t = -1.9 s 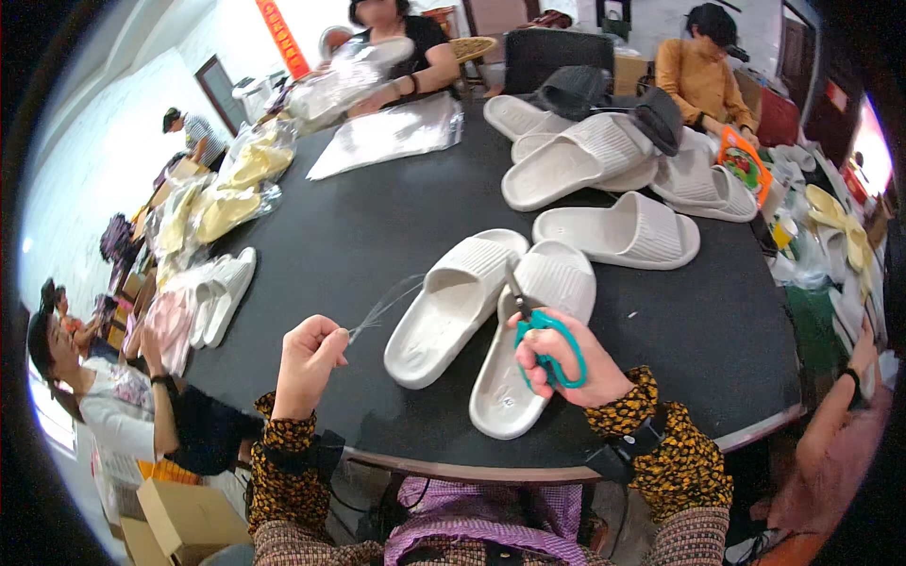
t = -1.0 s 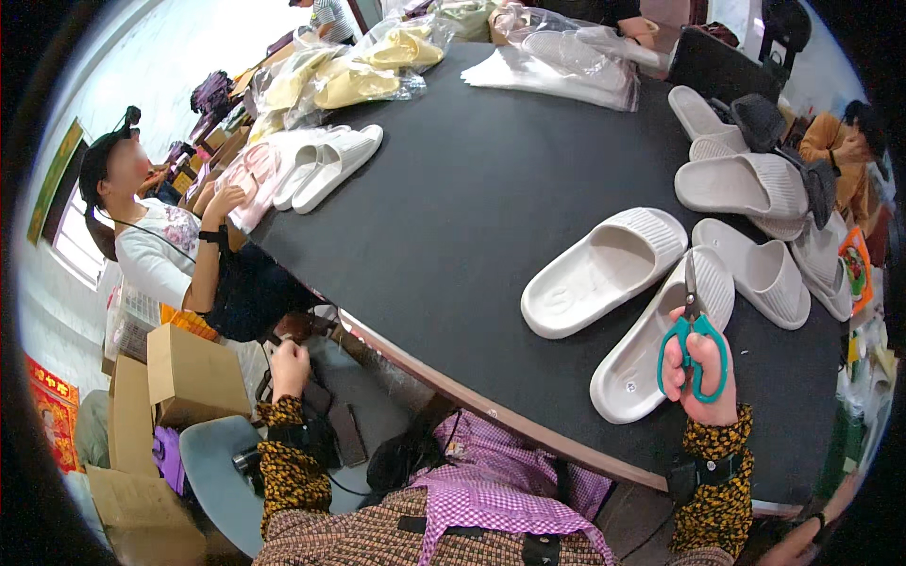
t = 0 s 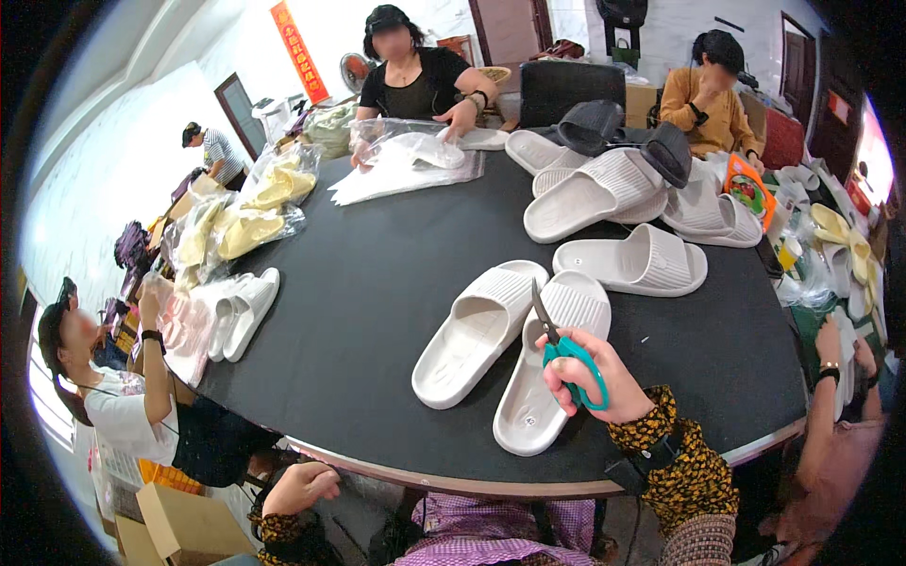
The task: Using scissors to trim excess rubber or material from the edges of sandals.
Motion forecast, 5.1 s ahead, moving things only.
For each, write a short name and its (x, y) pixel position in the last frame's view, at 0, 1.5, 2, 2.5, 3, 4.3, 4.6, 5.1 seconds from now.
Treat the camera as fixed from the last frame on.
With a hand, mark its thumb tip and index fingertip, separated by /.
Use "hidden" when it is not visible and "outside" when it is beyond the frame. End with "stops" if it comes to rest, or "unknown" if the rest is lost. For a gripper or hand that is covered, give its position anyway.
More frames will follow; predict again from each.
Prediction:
teal-handled scissors: (562, 354) (594, 308) (571, 334) (550, 346) (563, 343) (582, 328) stops
light grey ribbed sandal: (478, 330) (479, 278) (440, 223) (444, 230) (473, 241) (499, 249) stops
light grey ribbed sandal: (542, 368) (533, 341) (493, 289) (497, 294) (506, 316) (508, 334) stops
left hand: (332, 477)/(336, 483) (491, 310)/(494, 313) (449, 284)/(441, 252) (450, 306)/(439, 261) (471, 328)/(457, 276) (489, 354)/(488, 295) (491, 354)/(489, 298) (495, 363)/(499, 312)
right hand: (555, 366)/(542, 347) (586, 313)/(578, 299) (554, 344)/(568, 305) (543, 363)/(551, 331) (552, 354)/(565, 320) (566, 344)/(585, 301) stops

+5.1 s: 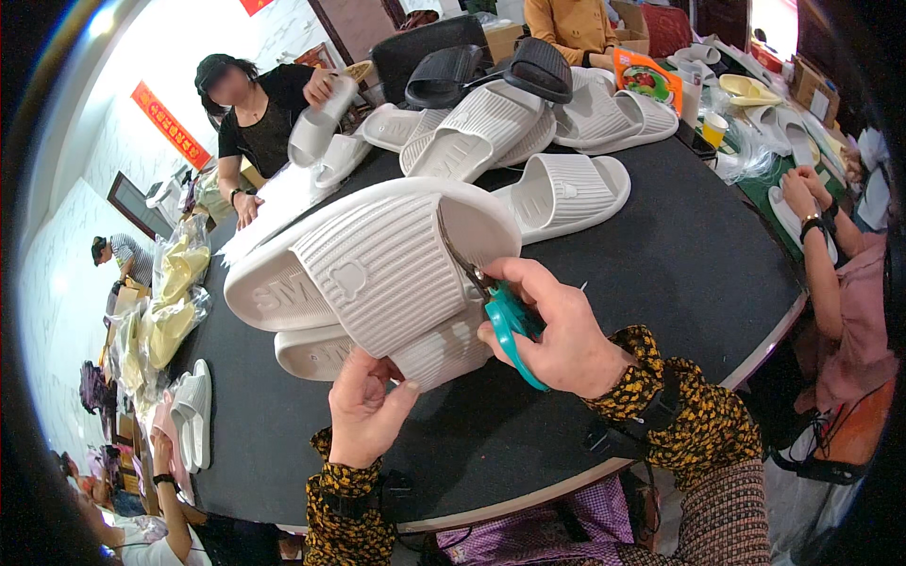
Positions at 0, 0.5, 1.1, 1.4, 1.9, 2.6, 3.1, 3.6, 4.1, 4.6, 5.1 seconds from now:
teal-handled scissors: (500, 306) (502, 301) (518, 277) (527, 259) (557, 248) (581, 238) (575, 230) (548, 261) (528, 270) (526, 279) (531, 265)
light grey ribbed sandal: (372, 262) (370, 261) (363, 259) (362, 263) (399, 277) (442, 239) (434, 280) (425, 333) (416, 341) (423, 374) (427, 358)
light grey ribbed sandal: (418, 354) (416, 350) (416, 345) (413, 345) (446, 377) (460, 364) (403, 453) (359, 451) (348, 445) (333, 456) (323, 446)
left hand: (414, 385)/(392, 327) (413, 383)/(390, 326) (404, 381)/(379, 318) (394, 381)/(372, 314) (422, 389)/(419, 321) (471, 368)/(468, 338) (379, 436)/(408, 404) (341, 471)/(331, 422) (308, 467)/(301, 434) (291, 464)/(289, 427) (267, 445)/(273, 418)
right hand: (485, 331)/(490, 269) (486, 328)/(492, 270) (497, 298)/(510, 249) (502, 278)/(522, 230) (521, 266)/(534, 221) (564, 223)/(566, 209) (557, 228)/(548, 204) (525, 266)/(520, 237) (508, 293)/(502, 258) (507, 299)/(495, 273) (514, 283)/(501, 255)

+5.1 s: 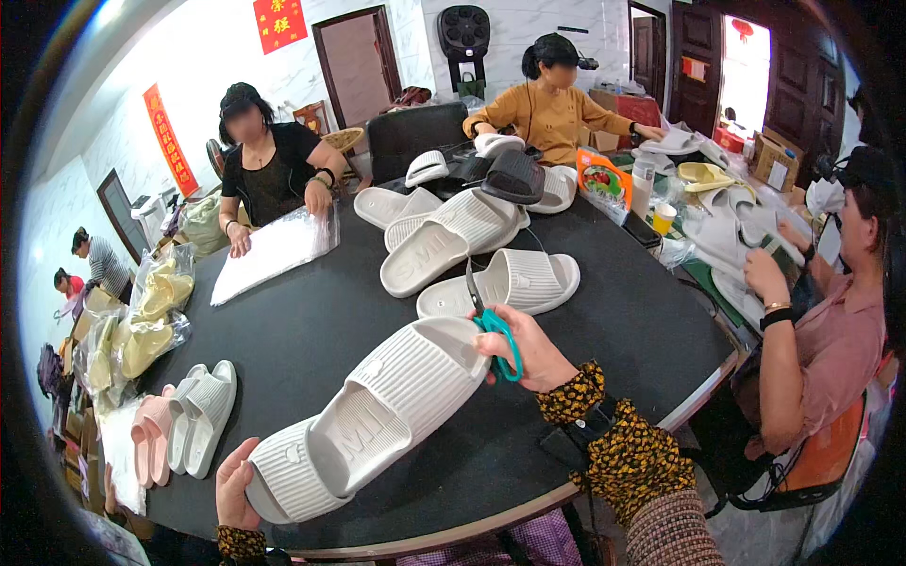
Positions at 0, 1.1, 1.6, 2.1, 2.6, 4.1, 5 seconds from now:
teal-handled scissors: (491, 328) (493, 341) (501, 340) (501, 372) hidden (471, 365) (417, 390)
light grey ribbed sandal: (406, 393) (414, 390) (375, 320) (611, 232) (627, 257) stops
light grey ribbed sandal: (300, 470) (326, 455) (324, 386) (562, 284) (594, 291) stops
tied pair of light grey sandals: (202, 417) (202, 417) (202, 417) (202, 417) (202, 417) (234, 391) (305, 355)
left hand: (246, 462)/(254, 440) (277, 444)/(288, 427) (269, 387)/(280, 365) (501, 277)/(503, 254) (558, 292)/(546, 274) (224, 376)/(227, 370) (303, 374)/(281, 340)
right hand: (478, 339)/(468, 321) (476, 350)/(472, 327) (494, 312)/(484, 321) (486, 330)/(470, 342) (492, 345)/(471, 346) (454, 369)/(453, 363) (415, 413)/(414, 371)

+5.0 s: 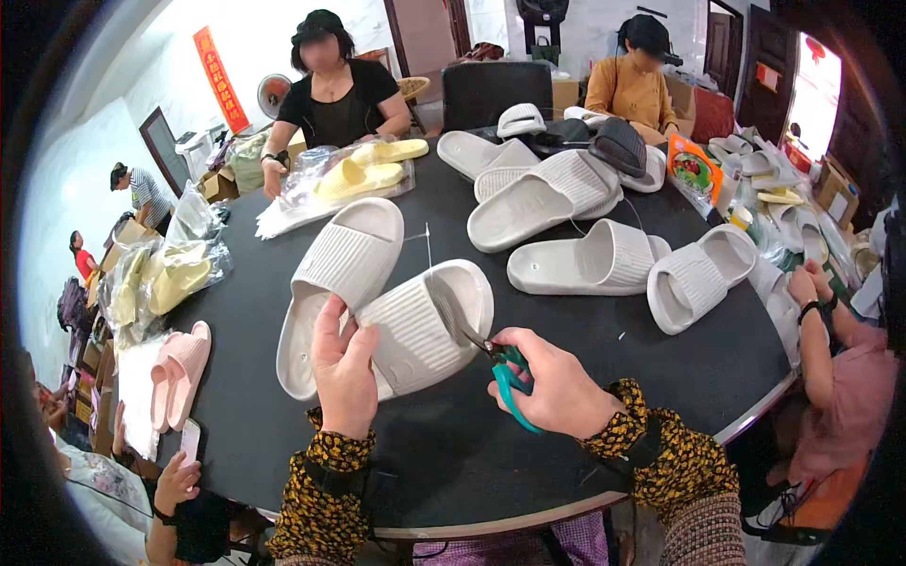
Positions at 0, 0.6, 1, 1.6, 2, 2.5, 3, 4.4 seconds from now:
teal-handled scissors: (501, 365) (501, 374) (503, 371) (508, 362) (511, 349) (516, 345) (520, 343) (551, 328)
tied pair of light grey sandals: (379, 311) (396, 307) (401, 308) (408, 311) (417, 314) (425, 312) (428, 312) (415, 351)
left hand: (369, 332)/(344, 288) (390, 336)/(361, 292) (393, 338)/(366, 294) (407, 348)/(387, 303) (413, 351)/(406, 319) (415, 344)/(415, 329) (420, 347)/(421, 332) (433, 346)/(433, 320)
right hand: (495, 390)/(501, 343) (496, 387)/(500, 349) (497, 382)/(502, 348) (497, 375)/(508, 341) (505, 367)/(515, 329) (505, 363)/(517, 322) (511, 359)/(522, 316) (531, 334)/(539, 305)

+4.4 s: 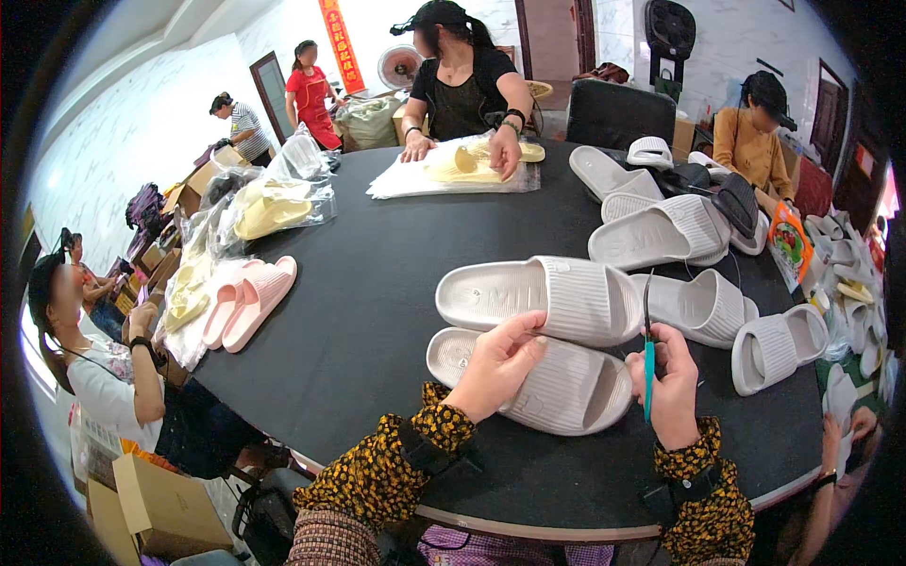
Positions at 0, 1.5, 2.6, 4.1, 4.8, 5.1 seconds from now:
teal-handled scissors: (648, 357) (615, 359) (601, 348) (619, 362) (630, 368) (633, 373)
tied pair of light grey sandals: (541, 342) (548, 363) (539, 359) (563, 382) (345, 391) (345, 391)
left hand: (542, 343)/(546, 319) (486, 329)/(485, 330) (477, 342)/(492, 332) (506, 347)/(517, 334) (504, 324)/(513, 318) (506, 339)/(518, 330)
right hand: (631, 357)/(644, 332) (606, 361)/(621, 334) (594, 357)/(611, 330) (613, 367)/(619, 334) (612, 373)/(625, 346) (613, 373)/(624, 346)

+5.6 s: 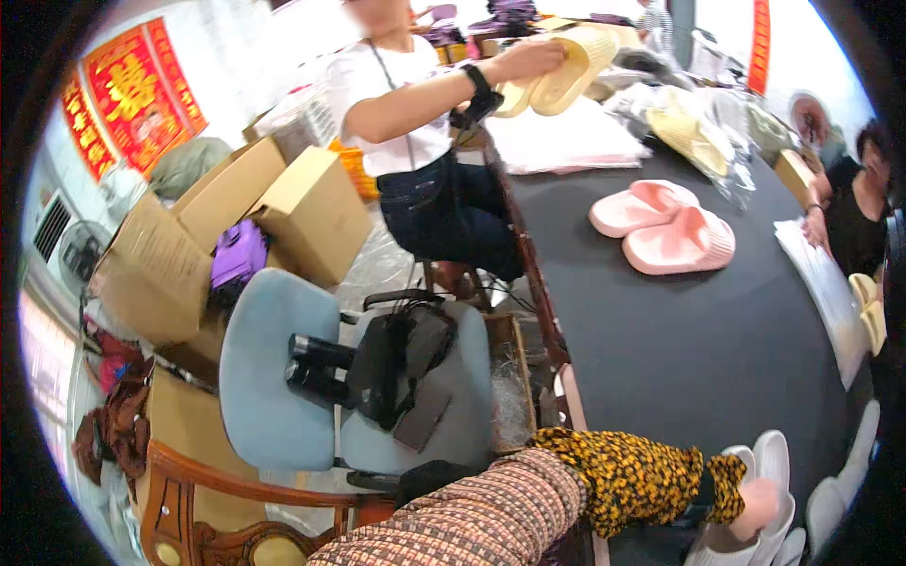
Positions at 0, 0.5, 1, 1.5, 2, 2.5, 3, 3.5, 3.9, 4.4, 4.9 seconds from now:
tied pair of light grey sandals: (750, 509) (750, 509) (750, 509) (750, 509) (750, 509) (750, 509) (750, 509) (750, 509) (740, 522) (759, 534) hidden
left hand: (763, 512)/(763, 510) (728, 488)/(726, 492) (744, 486)/(755, 470) (726, 503)/(734, 509) (734, 535)/(744, 526) (746, 514)/(749, 514) (776, 458)/(781, 455) (767, 441)/(772, 436) (740, 504)/(754, 500) (774, 511)/(778, 507) unknown
right hand: outside (752, 565)/outside (754, 535)/(747, 536) (753, 507)/(744, 506) (752, 480)/(740, 477) (772, 554)/(764, 541) outside outside outside/(773, 559) unknown

